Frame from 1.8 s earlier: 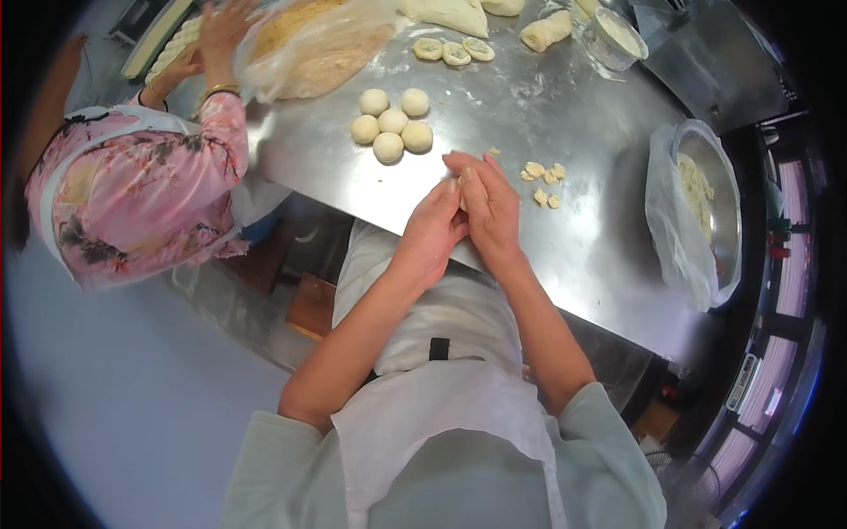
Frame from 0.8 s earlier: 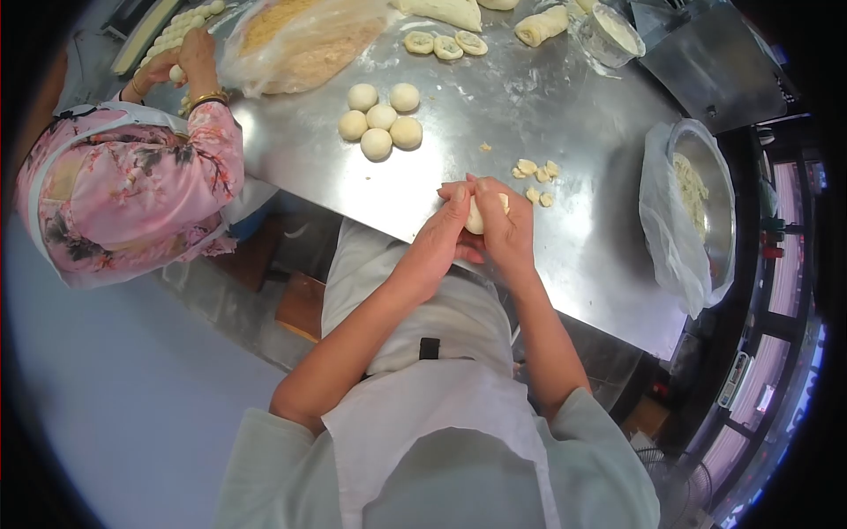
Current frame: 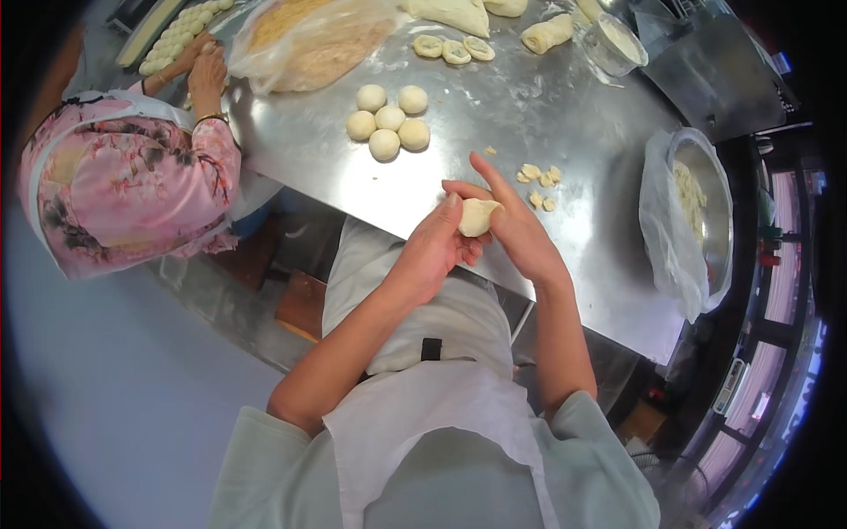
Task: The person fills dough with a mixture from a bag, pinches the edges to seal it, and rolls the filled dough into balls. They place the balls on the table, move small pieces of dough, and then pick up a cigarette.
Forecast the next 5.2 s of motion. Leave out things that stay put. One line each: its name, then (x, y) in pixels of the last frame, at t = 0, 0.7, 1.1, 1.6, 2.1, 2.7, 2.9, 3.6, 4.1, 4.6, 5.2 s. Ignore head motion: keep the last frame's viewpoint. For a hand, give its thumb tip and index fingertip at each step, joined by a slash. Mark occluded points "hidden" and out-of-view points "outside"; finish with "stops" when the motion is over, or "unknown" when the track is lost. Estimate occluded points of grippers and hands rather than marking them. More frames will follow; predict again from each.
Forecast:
filled dough ball: (475, 217) (483, 222) (482, 226) (500, 251) (489, 228) (500, 222) (480, 208) (493, 218) (471, 206) (471, 196) (471, 186)
left hand: (451, 192)/(487, 211) (466, 191)/(499, 214) (470, 193)/(495, 207) (503, 218)/(515, 244) (478, 203)/(500, 188) (476, 193)/(503, 201) (459, 190)/(490, 206) (473, 195)/(499, 210) (461, 176)/(487, 177) (497, 209)/(494, 164) (418, 187)/(433, 176)
right hand: (493, 188)/(457, 188) (479, 191)/(452, 191) (494, 213)/(488, 198) (523, 183)/(531, 194) (567, 177)/(565, 179) (483, 205)/(479, 185) (498, 182)/(476, 165) (492, 188)/(471, 177) (467, 211)/(475, 169) (523, 193)/(523, 174) (457, 202)/(477, 165)

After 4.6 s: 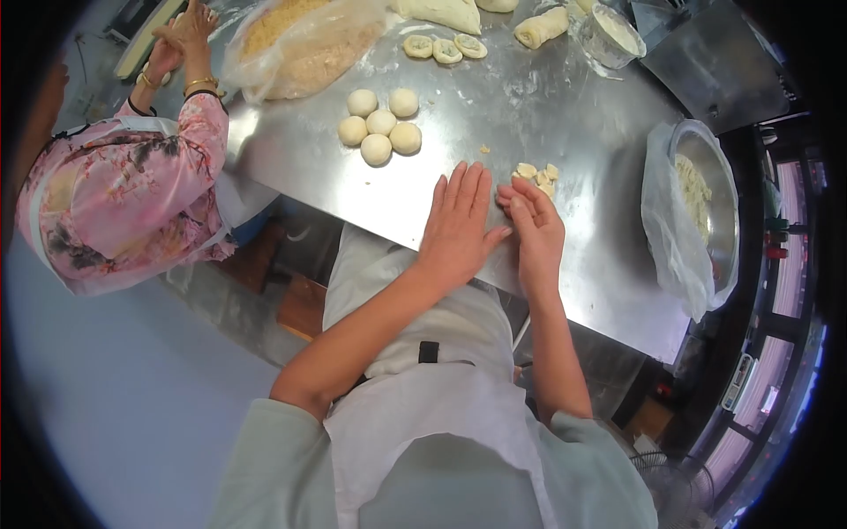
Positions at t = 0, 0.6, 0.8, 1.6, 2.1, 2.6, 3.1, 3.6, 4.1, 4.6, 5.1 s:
filled dough ball: (462, 205) (464, 193) (465, 148) (425, 123) stops
stuffed dough piece: (470, 46) (470, 46) (470, 46) (470, 46) (471, 43) (316, 105) (283, 105) (273, 40) (286, 23) (298, 25) (286, 29)
left hand: (491, 216)/(486, 170) (409, 196)/(423, 184) (413, 200)/(424, 190) (413, 205)/(422, 194) (413, 205)/(423, 195) (300, 90)/(333, 78) (275, 94)/(294, 81) (267, 32)/(277, 27) (264, 15)/(282, 8) (281, 16)/(291, 11) (285, 20)/(287, 16)
right hand: (517, 199)/(518, 178) (450, 209)/(470, 170) (450, 163)/(469, 131) (502, 80)/(505, 74) (472, 44)/(488, 42) (310, 86)/(306, 75) (337, 14)/(333, 8) (329, 1)/outside outside (304, 13)/(298, 6) (297, 20)/(289, 17)

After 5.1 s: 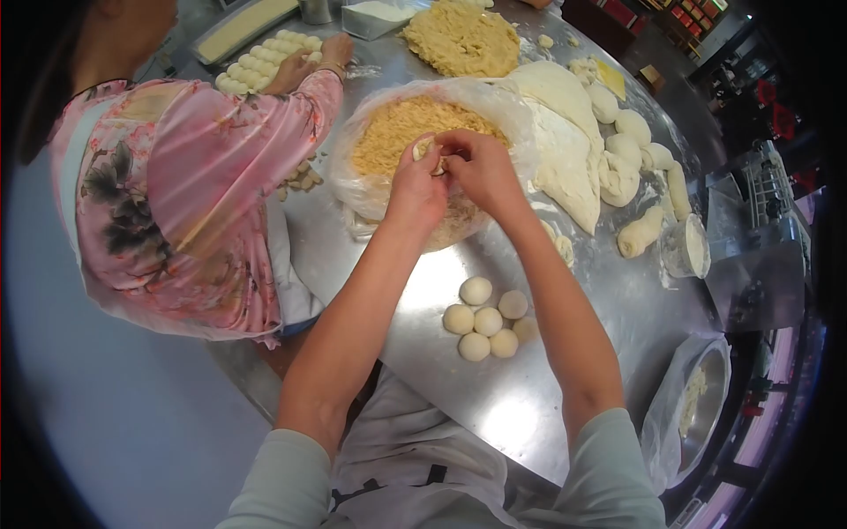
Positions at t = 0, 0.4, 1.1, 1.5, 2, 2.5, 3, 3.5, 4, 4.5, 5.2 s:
stuffed dough piece: (429, 155) (433, 158) (547, 387) (539, 427) (553, 445) (541, 434) (540, 456) (535, 432) (541, 443) (537, 445) (540, 453)
left hand: (431, 142)/(430, 131) (426, 149)/(425, 141) (533, 376)/(543, 364) (536, 400)/(547, 398) (547, 427)/(549, 425) (539, 417)/(544, 414) (537, 434)/(547, 431) (538, 421)/(541, 412) (529, 422)/(540, 420) (523, 425)/(534, 427) (536, 430)/(547, 435)
right hand: (450, 158)/(441, 146) (471, 181)/(473, 143) (520, 388)/(535, 353) (517, 433)/(544, 397) (532, 441)/(558, 403) (519, 438)/(541, 407) (532, 456)/(549, 404) (518, 436)/(535, 404) (538, 428)/(535, 411) (535, 436)/(521, 419) (547, 434)/(526, 420)

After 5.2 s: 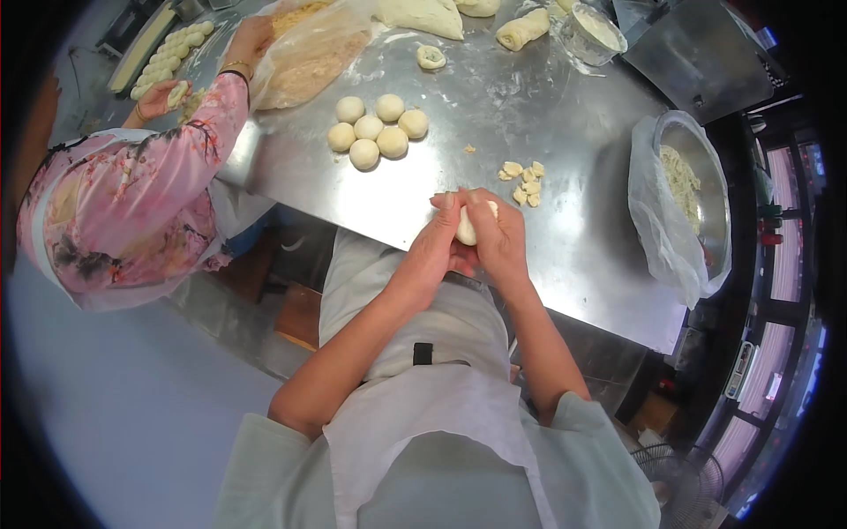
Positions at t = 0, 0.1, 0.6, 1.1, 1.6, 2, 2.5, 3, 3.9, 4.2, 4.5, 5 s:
stuffed dough piece: (471, 224) (474, 217) (468, 224) (459, 227) (469, 233) (465, 233) (483, 246) (475, 224) (463, 189) (464, 186) (429, 183) (413, 189)
left hand: (452, 196)/(483, 213) (445, 197)/(479, 208) (440, 199)/(480, 217) (433, 197)/(476, 219) (452, 195)/(486, 216) (456, 202)/(481, 218) (484, 219)/(501, 240) (480, 224)/(478, 183) (400, 177)/(407, 165) (454, 197)/(449, 161) (432, 186)/(440, 169) (426, 197)/(416, 166)
right hand: (469, 197)/(443, 199) (475, 191)/(448, 189) (468, 191)/(441, 189) (458, 197)/(434, 191) (464, 198)/(441, 185) (477, 219)/(472, 204) (509, 182)/(517, 195) (531, 195)/(531, 187) (450, 193)/(462, 178) (486, 158)/(440, 174) (449, 155)/(429, 204) (547, 92)/(573, 81)

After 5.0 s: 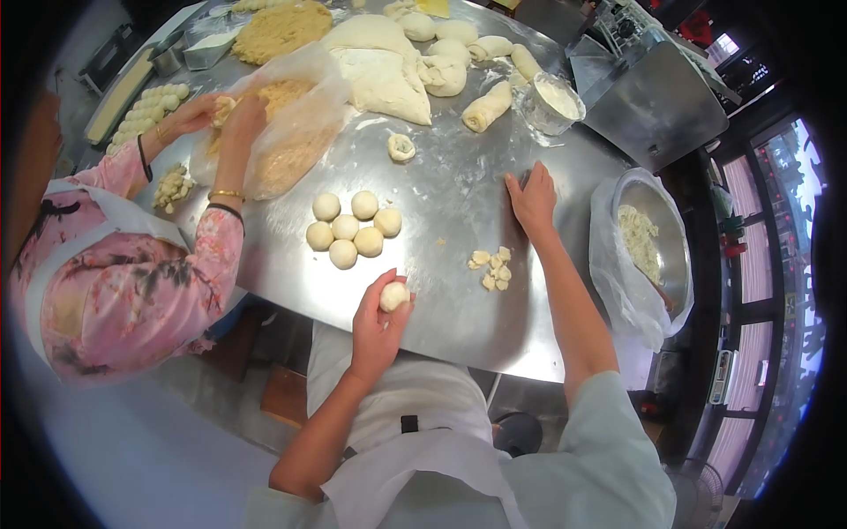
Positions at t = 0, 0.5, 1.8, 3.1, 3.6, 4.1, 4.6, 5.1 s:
stuffed dough piece: (393, 296) (410, 306) (420, 291) (426, 313) (434, 318) (429, 317) (442, 337) (414, 311)
left hand: (405, 304)/(394, 273) (426, 308)/(416, 280) (415, 304)/(434, 298) (395, 311)/(429, 321) (407, 314)/(439, 330) (413, 307)/(441, 308) (449, 319)/(461, 335) (419, 301)/(432, 294)
right hand: (511, 177)/(535, 162) (510, 167)/(529, 154) (424, 301)/(421, 275) (424, 303)/(401, 291) (432, 310)/(406, 290) (450, 309)/(432, 293) (449, 315)/(461, 319) (498, 261)/(498, 253)

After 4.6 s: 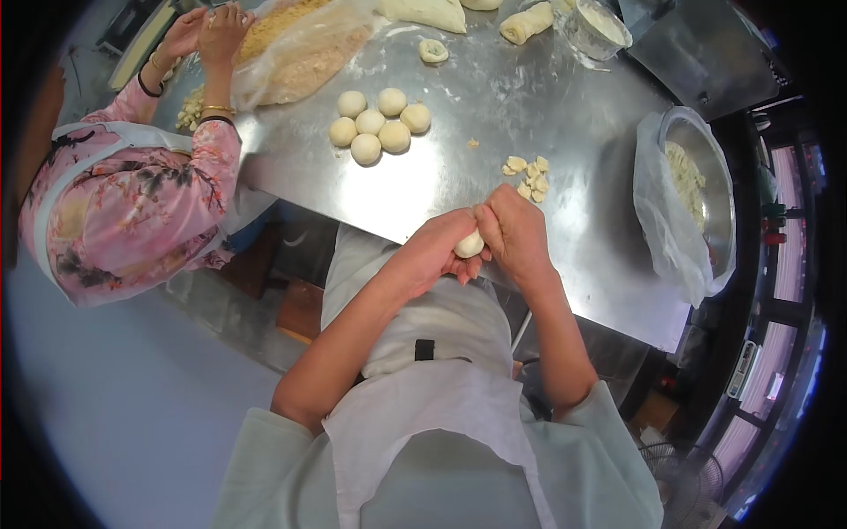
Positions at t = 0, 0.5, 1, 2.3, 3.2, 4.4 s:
stuffed dough piece: (468, 242) (441, 213) (368, 84) stops
cup-shaped dough piece: (433, 52) (433, 52) (433, 52) (433, 53) (318, 136) (290, 17)
left hand: (475, 211)/(488, 234) (443, 190)/(459, 186) (404, 191)/(410, 175) (397, 189)/(404, 170) (290, 118)/(316, 112) (273, 8)/(289, 2)
right hand: (476, 208)/(489, 215) (534, 161)/(535, 153) (467, 221)/(483, 183) (438, 41)/(448, 42) (287, 8)/(289, 1) (282, 9)/(284, 3)

